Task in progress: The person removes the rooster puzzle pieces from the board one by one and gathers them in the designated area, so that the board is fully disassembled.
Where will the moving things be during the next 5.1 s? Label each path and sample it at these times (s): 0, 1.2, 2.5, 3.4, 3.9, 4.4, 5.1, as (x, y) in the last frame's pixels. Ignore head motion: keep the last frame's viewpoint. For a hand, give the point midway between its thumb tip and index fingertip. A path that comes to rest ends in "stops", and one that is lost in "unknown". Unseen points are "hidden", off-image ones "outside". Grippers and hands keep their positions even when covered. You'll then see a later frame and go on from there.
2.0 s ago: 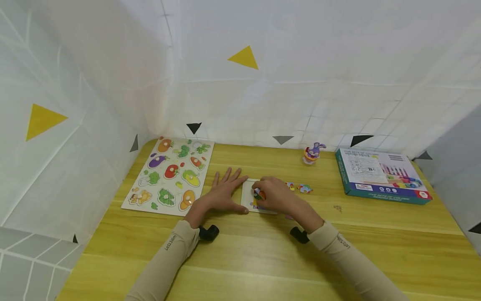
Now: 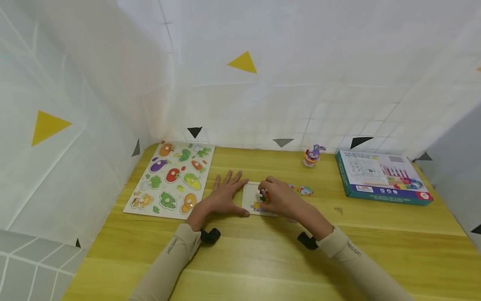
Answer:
multicolored puzzle piece with dark green patch: (263, 195) (288, 204) (307, 202) (305, 202) hidden hidden (306, 202)
right hand: (264, 199) (289, 208) (310, 205) (305, 205) (289, 205) (280, 206) (267, 209)

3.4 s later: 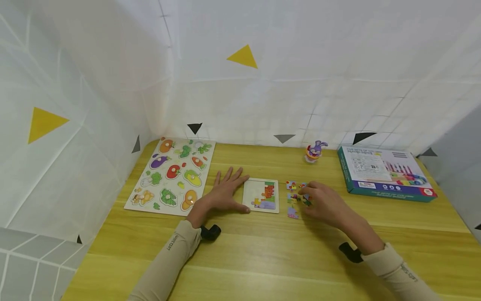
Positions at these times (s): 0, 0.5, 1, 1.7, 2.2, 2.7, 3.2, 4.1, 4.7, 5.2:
yellow and purple puzzle piece: (259, 203) (259, 203) (259, 203) (259, 203) (259, 203) (257, 203) (257, 203) (260, 202) (270, 208) (280, 210)
right hand: (306, 202) (290, 202) (281, 203) (268, 206) (262, 205) (259, 205) (259, 207) (261, 206) (270, 212) (280, 215)

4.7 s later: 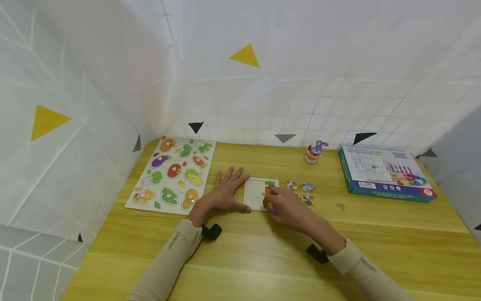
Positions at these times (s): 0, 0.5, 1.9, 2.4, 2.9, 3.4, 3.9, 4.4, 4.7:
yellow and purple puzzle piece: (271, 207) (281, 210) (308, 213) (308, 214) stops
right hand: (271, 211) (280, 214) (308, 218) (310, 218) (310, 218) (304, 206) (288, 200) (277, 194) (270, 191)

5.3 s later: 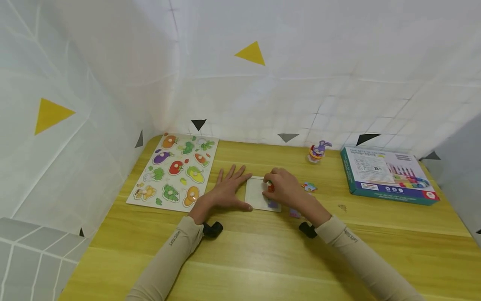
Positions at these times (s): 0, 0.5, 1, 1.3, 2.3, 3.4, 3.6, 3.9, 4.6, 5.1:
green and red puzzle piece: (270, 186) (272, 186) (272, 185) (273, 185) (274, 183) (300, 188) (307, 188) (314, 188) (322, 188) (323, 187)
right hand: (269, 189) (270, 192) (270, 190) (272, 187) (274, 184) (301, 192) (308, 192) (314, 191) (322, 190) (325, 189)

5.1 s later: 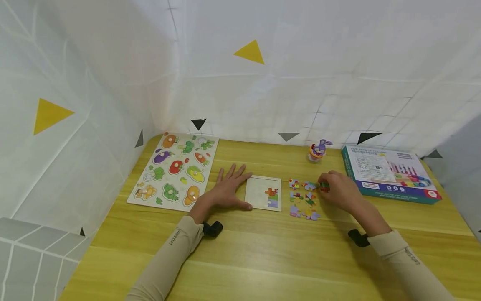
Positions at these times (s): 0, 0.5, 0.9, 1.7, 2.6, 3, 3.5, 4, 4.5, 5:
orange-red puzzle piece: (271, 192) (271, 192) (271, 192) (271, 192) (271, 192) (271, 192) (270, 191) (272, 191) (276, 191) (285, 193)
right hand: (325, 188) (323, 186) (313, 187) (293, 187) (277, 192) (273, 194) (273, 196) (273, 196) (276, 195) (284, 197)

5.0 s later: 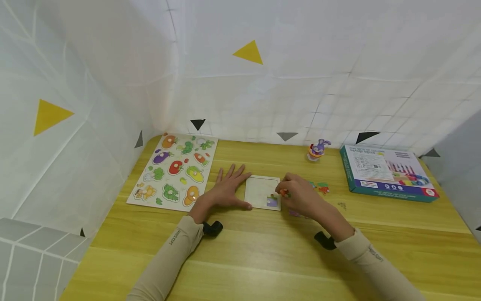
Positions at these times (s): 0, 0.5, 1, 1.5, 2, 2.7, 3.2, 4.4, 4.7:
orange-red puzzle piece: (284, 192) (293, 196) (303, 195) (314, 197) (322, 197) stops
right hand: (283, 196) (293, 200) (303, 201) (314, 204) (324, 203) (326, 203) (318, 201) (283, 200) (278, 201)

